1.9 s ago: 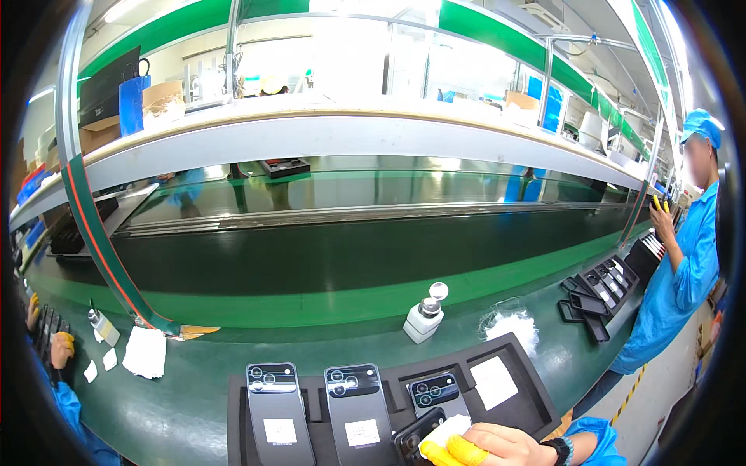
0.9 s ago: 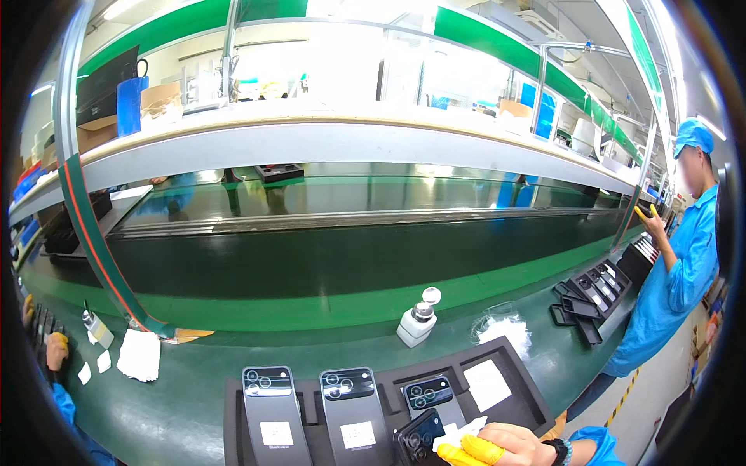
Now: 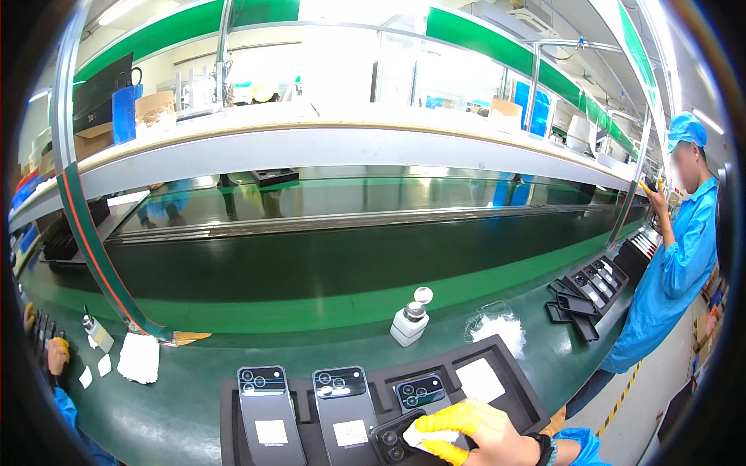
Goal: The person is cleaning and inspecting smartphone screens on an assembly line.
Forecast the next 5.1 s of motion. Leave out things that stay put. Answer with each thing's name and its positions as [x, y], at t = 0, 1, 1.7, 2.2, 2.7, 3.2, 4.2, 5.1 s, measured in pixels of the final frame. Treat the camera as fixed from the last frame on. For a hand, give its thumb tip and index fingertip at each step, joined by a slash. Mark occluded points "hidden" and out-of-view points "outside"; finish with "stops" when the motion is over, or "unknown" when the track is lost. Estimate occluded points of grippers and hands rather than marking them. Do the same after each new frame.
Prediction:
white cleaning wipe: [427, 433] [411, 429] [402, 433] [408, 427] [426, 442] [434, 446] stops
left hand: outside/[441, 463] outside outside/[431, 465] outside/[418, 460] outside unknown
right hand: [433, 445]/[433, 423] [427, 433]/[419, 415] [425, 454]/[420, 432] [416, 450]/[422, 425] [426, 465]/[420, 444] [440, 462]/[427, 449] outside/[440, 460] outside/[437, 458]

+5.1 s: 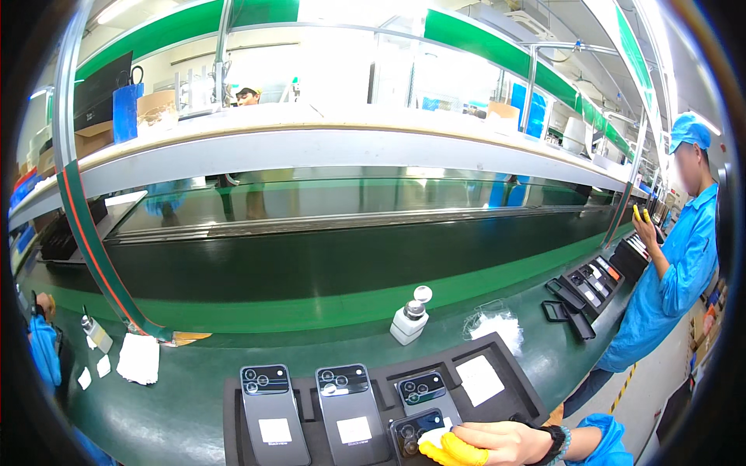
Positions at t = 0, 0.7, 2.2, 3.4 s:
dark gray smartphone: [420, 443] [421, 442] [406, 445] [404, 448]
white cleaning wipe: [435, 438] [444, 425] [459, 428] [464, 410]
right hand: [467, 461]/[441, 450] [461, 442]/[439, 433] [471, 445]/[458, 428] [472, 418]/[452, 412]

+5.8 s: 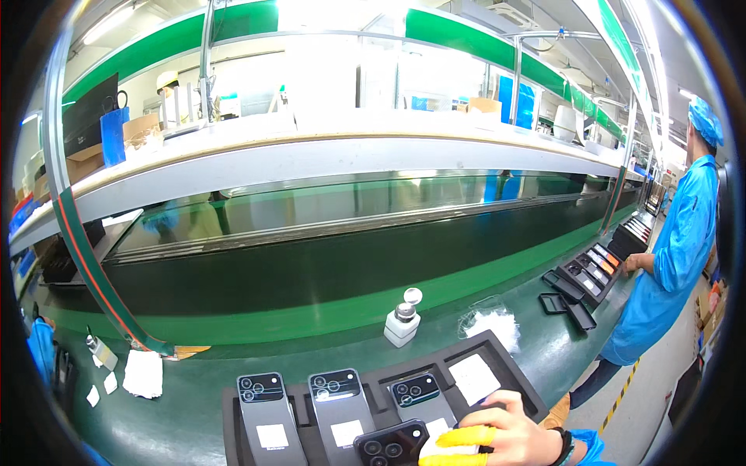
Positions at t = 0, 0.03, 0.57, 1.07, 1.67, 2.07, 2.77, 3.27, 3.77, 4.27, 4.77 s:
dark gray smartphone: [394, 450] [394, 450] [394, 457] [401, 453] [407, 450] [399, 444] [395, 442] [389, 440] [418, 433] [450, 422] [486, 381]
white cleaning wipe: [444, 445] [443, 446] [421, 435] [441, 425] [470, 379] [447, 337] [400, 305] [411, 305] stops
left hand: outside outside outside outside outside outside outside/[447, 465] outside/[429, 453] outside/[447, 436] outside/[392, 438] outside/[324, 445]
right hand: [473, 439]/[453, 432] [471, 440]/[453, 433] [445, 424]/[427, 408] [452, 423]/[437, 403] [459, 407]/[450, 384] [450, 345]/[444, 323] [409, 313]/[408, 305] [421, 396]/[414, 362] outside/[418, 432] [473, 463]/[501, 389] [473, 414]/[510, 380]

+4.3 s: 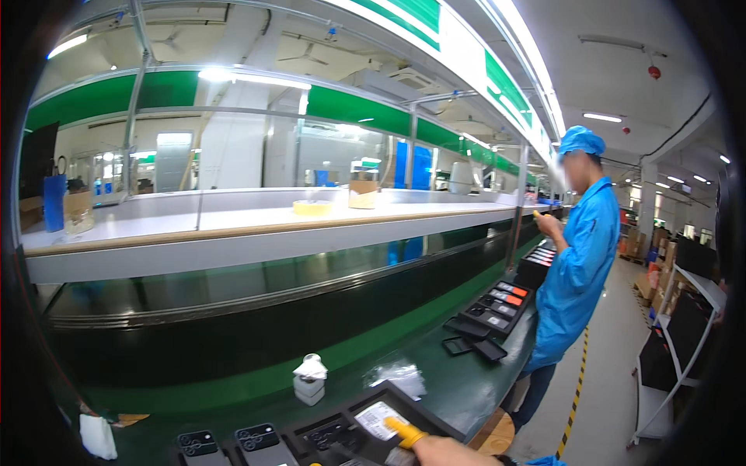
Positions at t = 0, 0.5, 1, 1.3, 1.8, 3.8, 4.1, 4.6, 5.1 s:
dark gray smartphone: [356, 454] [389, 422] [390, 429] stops
dark gray smartphone: [203, 451] [203, 451] [203, 451] [203, 451] [203, 451] outside outside outside outside
dark gray smartphone: [266, 447] [266, 447] [266, 447] [266, 447] [266, 447] outside outside [305, 463] outside
left hand: outside outside outside outside outside outside/[172, 442] outside/[222, 464] outside/[276, 465] outside/[229, 460]
right hand: outside/[392, 422] [386, 449]/[413, 416] outside/[311, 449] outside/[309, 446] outside/[311, 449] outside/[302, 440] outside/[307, 437] outside/[311, 434] outside/[297, 433]

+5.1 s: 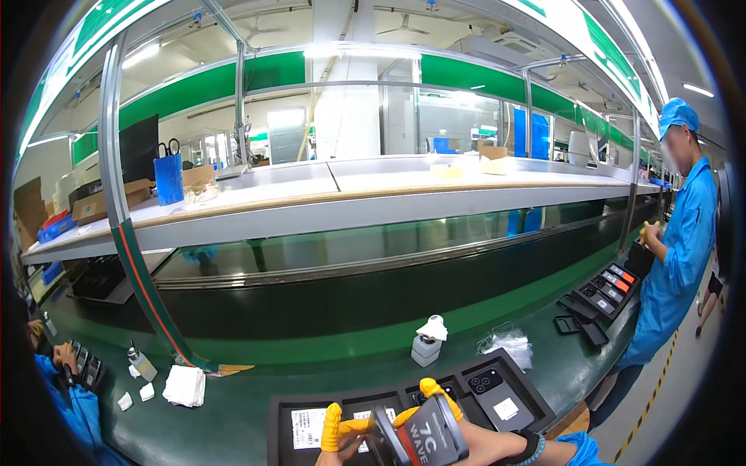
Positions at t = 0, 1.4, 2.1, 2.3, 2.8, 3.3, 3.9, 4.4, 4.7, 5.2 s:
dark gray smartphone: [388, 439] [378, 454] [357, 455] [356, 456] [366, 461] [325, 451] [345, 433] [335, 436] [316, 433] [325, 440]
dark gray smartphone: [432, 435] [401, 450] [384, 450] [385, 449] [389, 457] [432, 435] [412, 412] [415, 415] [409, 419] [405, 419]
left hand: [378, 461]/[334, 408] [371, 457]/[354, 421] outside outside outside [363, 463]/[327, 420] [319, 423]/[373, 429] [303, 425]/[358, 425] [274, 422]/[323, 424] [277, 426]/[340, 432]
right hand: [424, 453]/[419, 387] outside/[392, 421] outside outside outside [407, 461]/[417, 394] [437, 388]/[399, 407] [438, 392]/[399, 410] [433, 393]/[390, 415] [435, 392]/[389, 415]

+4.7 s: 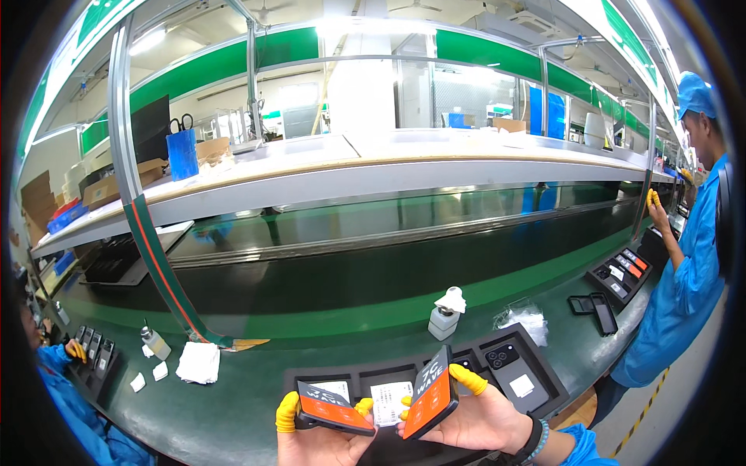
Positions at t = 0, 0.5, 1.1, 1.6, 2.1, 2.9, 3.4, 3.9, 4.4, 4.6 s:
dark gray smartphone: [333, 409] [343, 416] [338, 417] [334, 424] [315, 428] [336, 435] [346, 429] [327, 431] [325, 432] [315, 421]
dark gray smartphone: [430, 394] [427, 393] [424, 395] [413, 402] [397, 415] stops
white cleaning wipe: [451, 301] [451, 301] [451, 301] [451, 301] [451, 301] [451, 298] [397, 340] [369, 439] [402, 436] [448, 341]
left hand: [290, 398]/[341, 400] [293, 403]/[359, 407] [294, 402]/[355, 415] [293, 410]/[350, 415] [276, 415]/[329, 418] [294, 423]/[347, 426] [304, 420]/[363, 426] [290, 430]/[346, 420] [289, 431]/[348, 421] [295, 430]/[342, 417]
right hand: [455, 367]/[409, 389] [458, 365]/[408, 390] [453, 368]/[401, 395] [423, 398]/[406, 420] [380, 430]/[424, 387] [451, 317]/[453, 301] [412, 358]/[405, 344] outside/[386, 460] [437, 456]/[416, 445] [471, 359]/[461, 348]

